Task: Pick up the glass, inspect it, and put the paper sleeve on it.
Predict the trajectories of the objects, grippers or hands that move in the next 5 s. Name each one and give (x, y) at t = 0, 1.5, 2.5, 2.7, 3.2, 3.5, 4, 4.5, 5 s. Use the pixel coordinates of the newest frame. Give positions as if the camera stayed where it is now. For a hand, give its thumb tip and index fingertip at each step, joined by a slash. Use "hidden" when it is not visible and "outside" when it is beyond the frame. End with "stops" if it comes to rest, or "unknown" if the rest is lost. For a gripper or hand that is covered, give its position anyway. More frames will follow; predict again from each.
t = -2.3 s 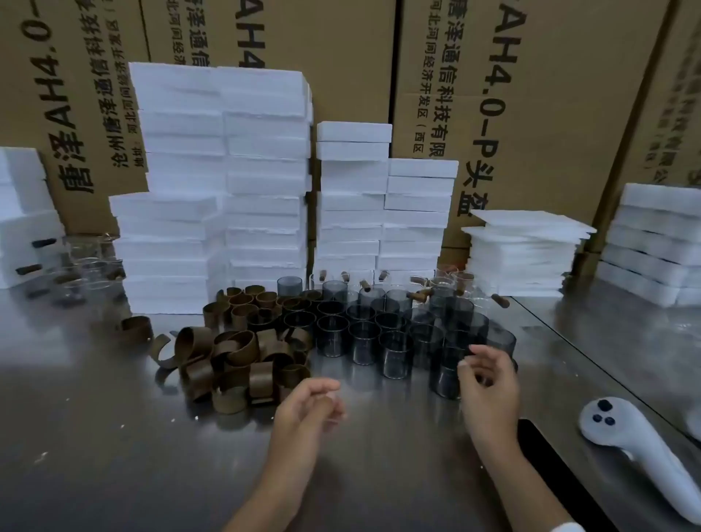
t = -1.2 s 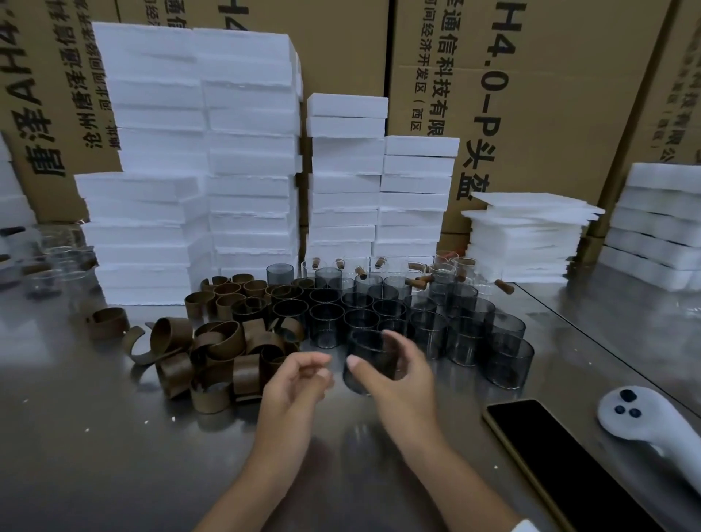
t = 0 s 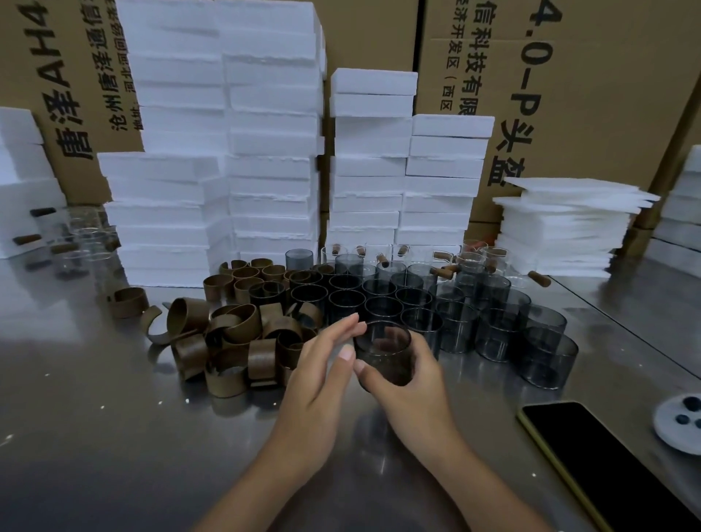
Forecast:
smoky gray glass cup: (384, 352) (387, 356) (396, 356) (394, 355) (379, 352) (371, 357) (353, 351) (372, 355) (367, 354)
left hand: (350, 340)/(363, 316) (364, 359)/(377, 321) (379, 367)/(396, 341) (368, 362)/(381, 331) (390, 376)/(367, 313) (394, 378)/(381, 338) (379, 367)/(360, 323) (403, 380)/(382, 333) (384, 381)/(376, 336)
right hand: (352, 363)/(371, 334) (352, 365)/(371, 335) (367, 363)/(382, 339) (363, 364)/(381, 332) (345, 367)/(362, 333) (334, 385)/(358, 335) (392, 349)/(380, 345) (396, 338)/(371, 344) (392, 340)/(342, 353)

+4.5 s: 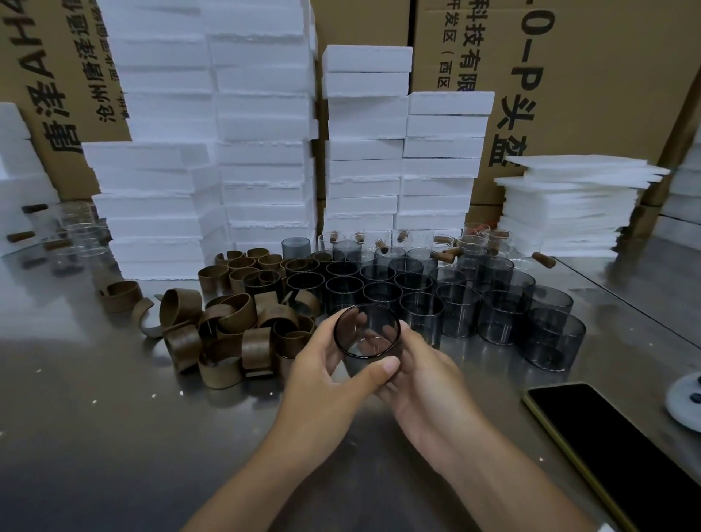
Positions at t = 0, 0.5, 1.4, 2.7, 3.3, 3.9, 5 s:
smoky gray glass cup: (368, 340) (364, 340) (370, 345) (349, 345) (363, 345) (358, 339) (365, 334)
left hand: (400, 365)/(378, 317) (382, 367)/(372, 320) (397, 377)/(375, 313) (352, 320)/(369, 321) (364, 336)/(376, 335) (339, 323)/(375, 314) (358, 333)/(378, 321)
right hand: (394, 323)/(368, 329) (389, 324)/(338, 339) (392, 336)/(369, 335) (379, 321)/(360, 306) (362, 336)/(361, 307) (385, 326)/(375, 301) (381, 329)/(375, 292)

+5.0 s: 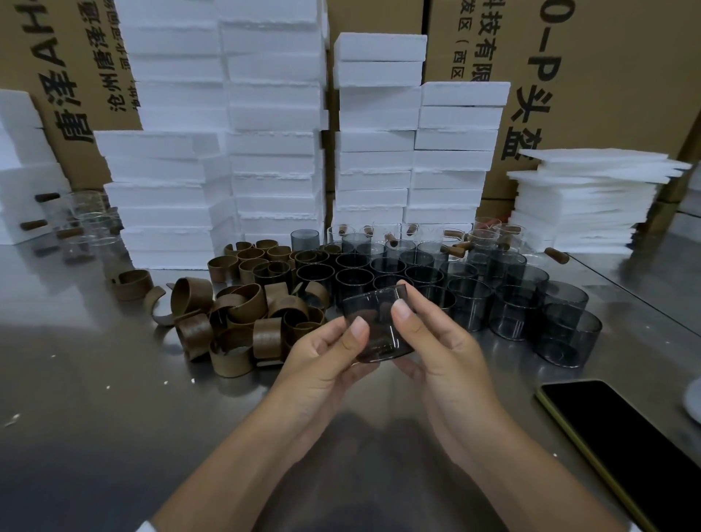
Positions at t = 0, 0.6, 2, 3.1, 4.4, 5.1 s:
smoky gray glass cup: (379, 325) (381, 318) (374, 327) (387, 325) (386, 306) (389, 314)
brown paper sleeve: (268, 340) (268, 340) (268, 340) (268, 340) (267, 335) (352, 289)
left hand: (374, 323)/(391, 312) (364, 313)/(367, 302) (379, 332)/(389, 310) (400, 356)/(381, 296) (283, 323)/(255, 303) (330, 309)/(343, 287)
right hand: (397, 319)/(389, 283) (404, 301)/(361, 302) (387, 323)/(380, 294) (413, 303)/(378, 323) (393, 316)/(378, 323) (391, 320)/(378, 327)

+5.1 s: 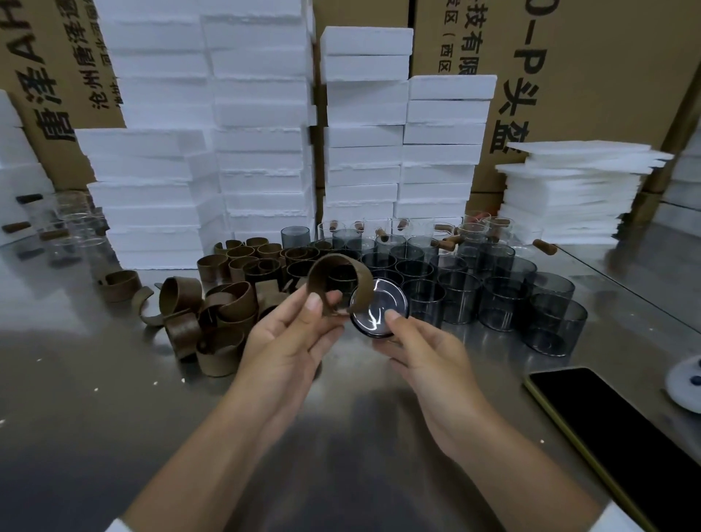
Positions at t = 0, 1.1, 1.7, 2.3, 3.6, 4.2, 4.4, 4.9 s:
smoky gray glass cup: (379, 308) (387, 315) (381, 315) (381, 314) (371, 318) (381, 325) (446, 331) (481, 328)
brown paper sleeve: (340, 284) (373, 297) (378, 307) (380, 307) (371, 329) (380, 320) (446, 333) (481, 335)
left hand: (318, 304)/(332, 282) (358, 316)/(363, 276) (371, 316)/(366, 272) (359, 319)/(374, 290) (347, 322)/(376, 315) (374, 346)/(349, 291) (354, 344)/(353, 310) (360, 348)/(365, 315)
right hand: (380, 314)/(369, 322) (412, 289)/(381, 279) (382, 314)/(372, 288) (384, 309)/(368, 282) (410, 299)/(361, 298) (387, 310)/(387, 288) (423, 313)/(461, 312) (452, 334)/(484, 309)

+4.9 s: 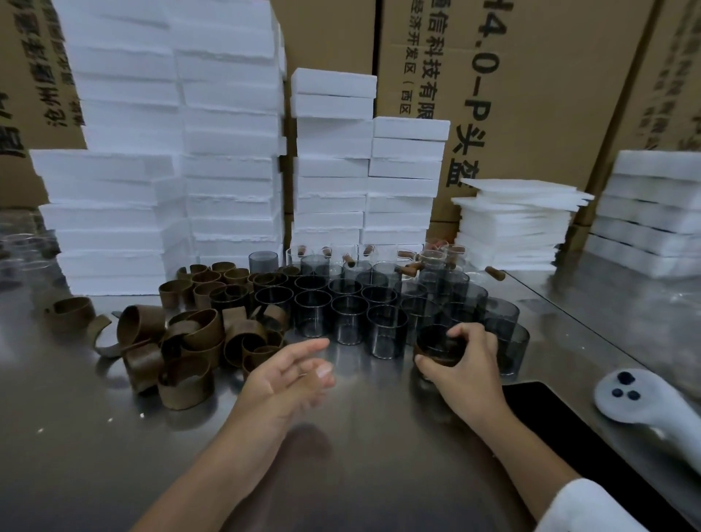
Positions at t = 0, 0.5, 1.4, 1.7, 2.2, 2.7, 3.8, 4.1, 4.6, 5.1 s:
smoky gray glass cup: (440, 351) (451, 340) stops
smoky gray glass cup: (387, 331) (387, 331) (387, 331) (375, 341) (327, 357) (322, 361) (329, 374) (337, 373) (344, 368) (332, 370)
left hand: (328, 375)/(333, 342) (328, 375)/(333, 344) (330, 369)/(335, 340) (327, 368)/(332, 340) (299, 343)/(306, 330) (313, 356)/(326, 328) (320, 350)/(342, 321) (332, 351)/(362, 340) (310, 353)/(333, 348) (310, 342)/(332, 323)
right hand: (415, 357)/(443, 333) (438, 350)/(458, 306) (371, 338)/(386, 312) (359, 347)/(383, 343) (313, 365)/(356, 320) (312, 368)/(318, 341) (293, 400)/(319, 344) (295, 398)/(323, 346) (312, 376)/(347, 335) (293, 397)/(323, 340)

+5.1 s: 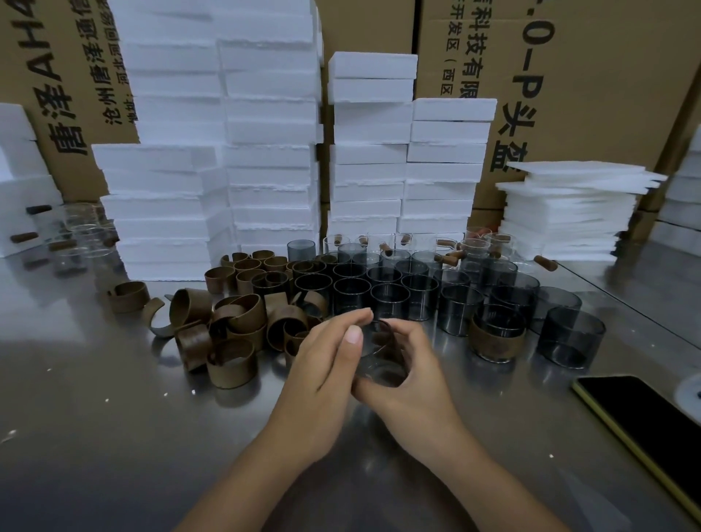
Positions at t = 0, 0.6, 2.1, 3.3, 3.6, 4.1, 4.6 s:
smoky gray glass cup: (382, 353) (396, 346) (369, 336) (370, 339) (373, 338) (371, 338) (364, 347)
left hand: (355, 326)/(375, 308) (377, 350)/(390, 325) (394, 369)/(373, 307) (395, 371)/(374, 302) (403, 371)/(376, 304) (398, 363)/(374, 305) (372, 329)/(372, 321)
right hand: (337, 382)/(365, 326) (361, 353)/(397, 314) (402, 318)/(365, 329) (397, 326)/(372, 335) (400, 322)/(373, 321) (397, 321)/(351, 340) (377, 330)/(348, 324)

